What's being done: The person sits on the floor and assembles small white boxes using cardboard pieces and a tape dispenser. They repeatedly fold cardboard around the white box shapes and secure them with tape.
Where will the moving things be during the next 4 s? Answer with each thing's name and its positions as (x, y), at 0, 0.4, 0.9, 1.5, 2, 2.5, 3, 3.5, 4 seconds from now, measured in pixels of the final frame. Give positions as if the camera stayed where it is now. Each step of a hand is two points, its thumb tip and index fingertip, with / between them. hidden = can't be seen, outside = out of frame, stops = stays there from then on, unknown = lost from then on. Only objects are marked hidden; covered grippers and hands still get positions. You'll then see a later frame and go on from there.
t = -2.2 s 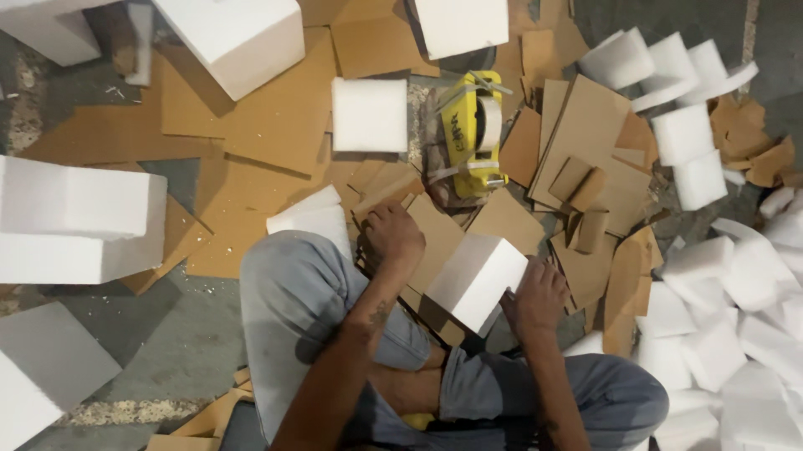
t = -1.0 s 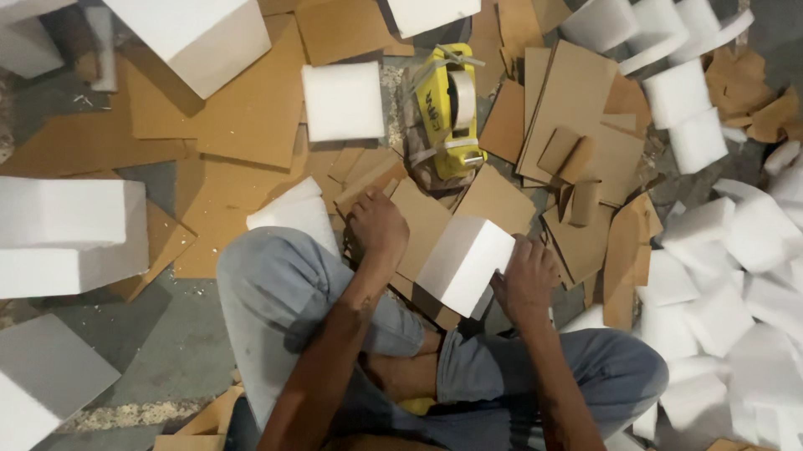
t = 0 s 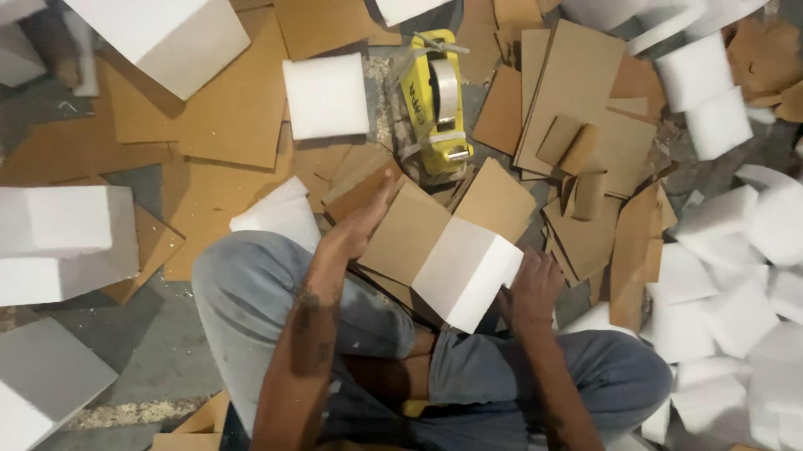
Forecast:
white foam corner block: (467, 273) (468, 272) (475, 275) (475, 277) (485, 281) (497, 283) (489, 289) (476, 281) (463, 259)
L-shaped cardboard sheet: (420, 229) (430, 234) (430, 233) (433, 233) (450, 251) (473, 259) (490, 223) (488, 222) (484, 203)
left hand: (386, 176)/(415, 192) (412, 198)/(444, 218) (409, 203)/(428, 208) (426, 209)/(444, 223) (442, 207)/(462, 227) (463, 216)/(457, 228) (484, 253)/(483, 235) (465, 240)/(474, 225) (487, 271)/(451, 202)
right hand: (497, 286)/(529, 248) (493, 286)/(521, 246) (502, 287)/(528, 252) (507, 290)/(530, 254) (497, 285)/(524, 253) (498, 287)/(527, 250) (498, 291)/(523, 254) (497, 280)/(517, 240) (487, 259)/(506, 229)

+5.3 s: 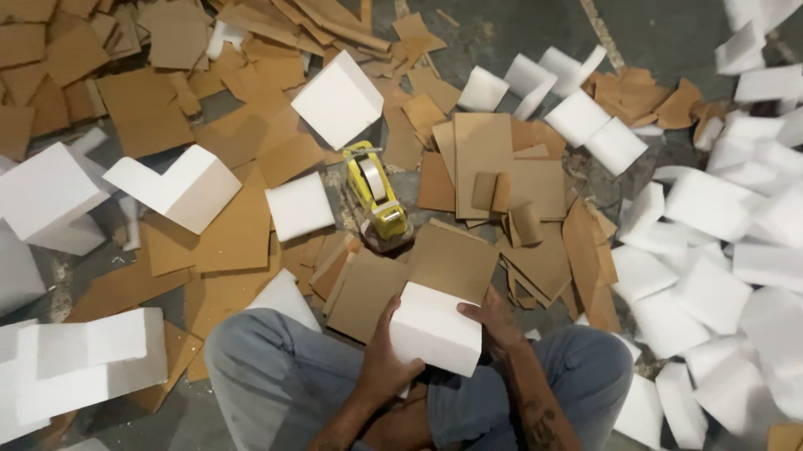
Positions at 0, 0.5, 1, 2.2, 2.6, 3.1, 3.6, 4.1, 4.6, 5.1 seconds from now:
white foam corner block: (435, 330) (437, 350) (451, 373) (436, 383) (420, 314) (415, 299) (409, 294) (391, 307) (390, 301) (390, 298)
L-shaped cardboard sheet: (448, 269) (441, 314) (460, 337) (431, 344) (413, 273) (419, 264) (411, 260) hidden hidden hidden
small curled cardboard piece: (491, 192) (491, 192) (491, 192) (491, 192) (491, 192) (493, 186) (500, 236) (425, 281) (416, 283) (417, 282)
left hand: (418, 358)/(395, 298) (422, 365)/(399, 300) (437, 368)/(417, 301) (427, 391)/(412, 324) (412, 316)/(390, 263) (409, 299)/(383, 255) (403, 293)/(375, 252) (403, 284)/(370, 249) stops
right hand: (460, 307)/(465, 283) (461, 357)/(457, 312) (464, 388)/(473, 330) (431, 388)/(437, 307) (414, 301)/(400, 268) (489, 193)/(521, 186) (494, 247)/(497, 236) (414, 275)/(477, 240) (413, 271)/(430, 271) (391, 319)/(418, 273)

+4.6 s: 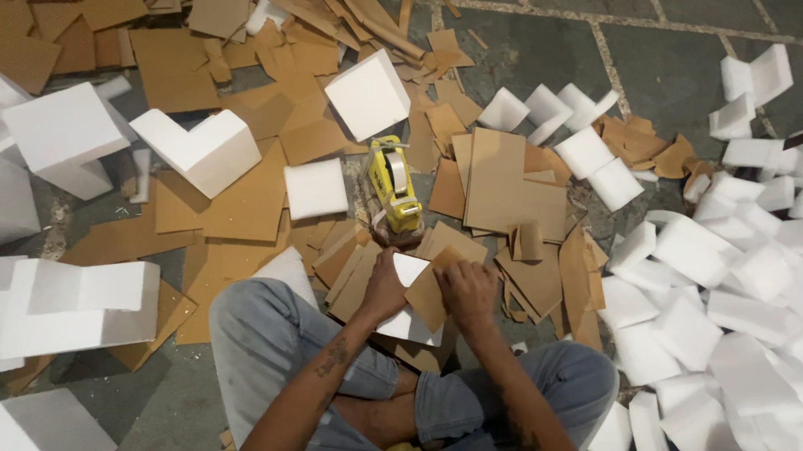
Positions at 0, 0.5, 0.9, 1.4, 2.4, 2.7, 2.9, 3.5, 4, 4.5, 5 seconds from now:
white foam corner block: (408, 298) (408, 295) (408, 296) (408, 296) (417, 292) (423, 292) (423, 292) (404, 294) (405, 282) (417, 279) (423, 282)
small curled cardboard piece: (435, 283) (441, 281) (441, 280) (443, 279) (462, 291) (482, 315) (466, 338) (447, 287) (444, 279) (436, 303) (424, 313)
right hand: (435, 271)/(451, 273) (412, 314)/(441, 272) (411, 316)/(441, 276) (414, 316)/(437, 288) (472, 324)/(471, 284) (490, 325)/(485, 316) (477, 332)/(469, 311) (444, 288)/(491, 265) (423, 335)/(437, 285) (416, 327)/(428, 301) (408, 332)/(423, 304)

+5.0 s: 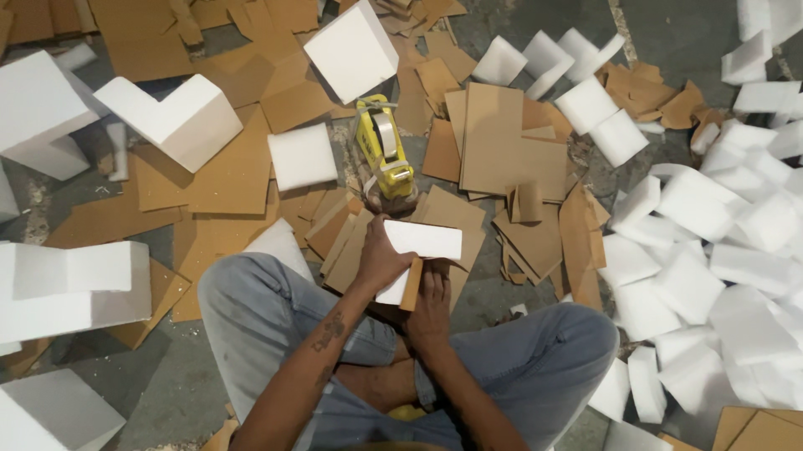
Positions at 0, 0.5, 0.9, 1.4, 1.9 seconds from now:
left hand: (415, 254)/(384, 215) (416, 255)/(387, 216) (416, 257)/(386, 216) (418, 254)/(388, 212) (430, 268)/(397, 212)
right hand: (402, 300)/(417, 272) (401, 304)/(420, 268) (408, 310)/(412, 274) (415, 279)/(412, 278) (413, 273)/(415, 276)

